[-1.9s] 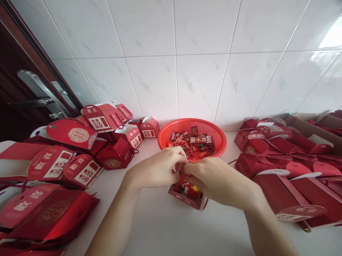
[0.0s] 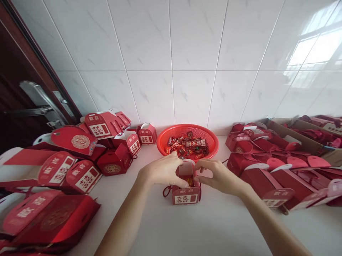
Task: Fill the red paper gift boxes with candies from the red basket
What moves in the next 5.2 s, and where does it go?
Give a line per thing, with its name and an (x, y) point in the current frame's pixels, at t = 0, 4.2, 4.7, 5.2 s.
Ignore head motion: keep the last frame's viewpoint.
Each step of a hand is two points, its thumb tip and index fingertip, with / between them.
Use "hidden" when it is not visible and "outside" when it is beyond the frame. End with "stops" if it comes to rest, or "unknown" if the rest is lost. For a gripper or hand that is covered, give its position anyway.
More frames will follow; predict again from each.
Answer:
red gift box with red cord handles: (186, 185) (188, 193) stops

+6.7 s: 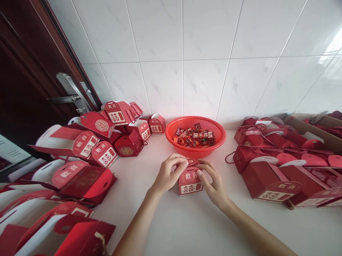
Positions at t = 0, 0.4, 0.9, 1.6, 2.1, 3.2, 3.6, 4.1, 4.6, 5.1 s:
red gift box with red cord handles: (190, 178) (189, 178) (190, 178) (191, 178) (190, 178) (190, 177) (190, 177) (191, 177) (196, 169) (196, 177)
left hand: (187, 162)/(189, 165) (187, 165)/(188, 166) (187, 166)/(179, 161) (186, 164)/(186, 161) (187, 171)/(187, 160) (188, 172)/(187, 161) (188, 172)/(187, 161) (184, 165)/(182, 156) (168, 149)/(168, 143) (190, 154)/(188, 143)
right hand: (198, 170)/(194, 169) (199, 169)/(197, 164) (202, 164)/(199, 168) (198, 172)/(193, 168) (198, 173)/(193, 166) (199, 174)/(195, 162) (200, 173)/(194, 163) (201, 165)/(200, 158) (210, 145)/(209, 141) (201, 150)/(201, 151)

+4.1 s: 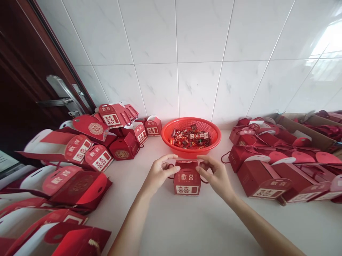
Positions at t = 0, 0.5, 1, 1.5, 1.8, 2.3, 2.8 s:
red gift box with red cord handles: (187, 178) (191, 171) (192, 178) (191, 177) (190, 179) (195, 181) (194, 183)
left hand: (180, 167)/(178, 158) (164, 151)/(163, 146) (185, 156)/(184, 145) (193, 156)/(190, 149) (188, 155)/(186, 148) (201, 177)/(193, 159) (197, 176)/(189, 157)
right hand: (197, 166)/(196, 159) (205, 146)/(203, 142) (196, 152)/(196, 152) (185, 163)/(189, 163) (189, 157)/(194, 162) (188, 162)/(195, 164) (189, 163)/(199, 165)

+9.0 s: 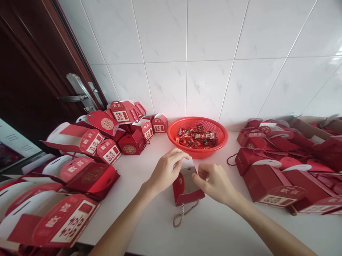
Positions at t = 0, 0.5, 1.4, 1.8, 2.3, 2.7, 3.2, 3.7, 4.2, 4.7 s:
red gift box with beige rope handle: (188, 185) (186, 176) (185, 175) (185, 176) (183, 176) (182, 173) stops
left hand: (183, 159)/(190, 161) (183, 168)/(182, 161) (175, 163)/(176, 159) (170, 169)/(178, 158) (168, 168)/(173, 156) (174, 161)/(175, 158) (192, 131)/(190, 129) (191, 136)/(189, 135) (194, 136)/(191, 136) (200, 130)/(199, 133)
right hand: (196, 177)/(207, 181) (201, 164)/(208, 173) (201, 164)/(202, 175) (205, 171)/(197, 165) (205, 182)/(197, 184) (206, 183)/(198, 172) (210, 166)/(206, 167) (204, 169)/(200, 170) (205, 170)/(200, 171) (213, 147)/(212, 146)

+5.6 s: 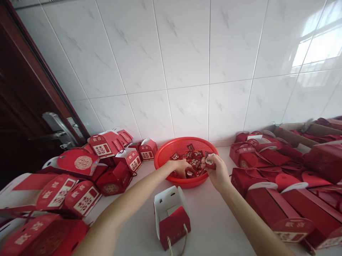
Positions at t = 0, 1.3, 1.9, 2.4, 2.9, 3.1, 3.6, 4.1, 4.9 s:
left hand: (185, 180)/(193, 173) (193, 155)/(186, 157) (189, 160)/(186, 161) (184, 170)/(182, 169) unknown
right hand: (207, 157)/(210, 160) (209, 152)/(207, 153) (209, 152)/(207, 153) (208, 153)/(206, 154) (208, 153)/(206, 154) (208, 152)/(206, 154) (207, 152)/(204, 153) (203, 151)/(201, 152) (204, 152)/(204, 153)

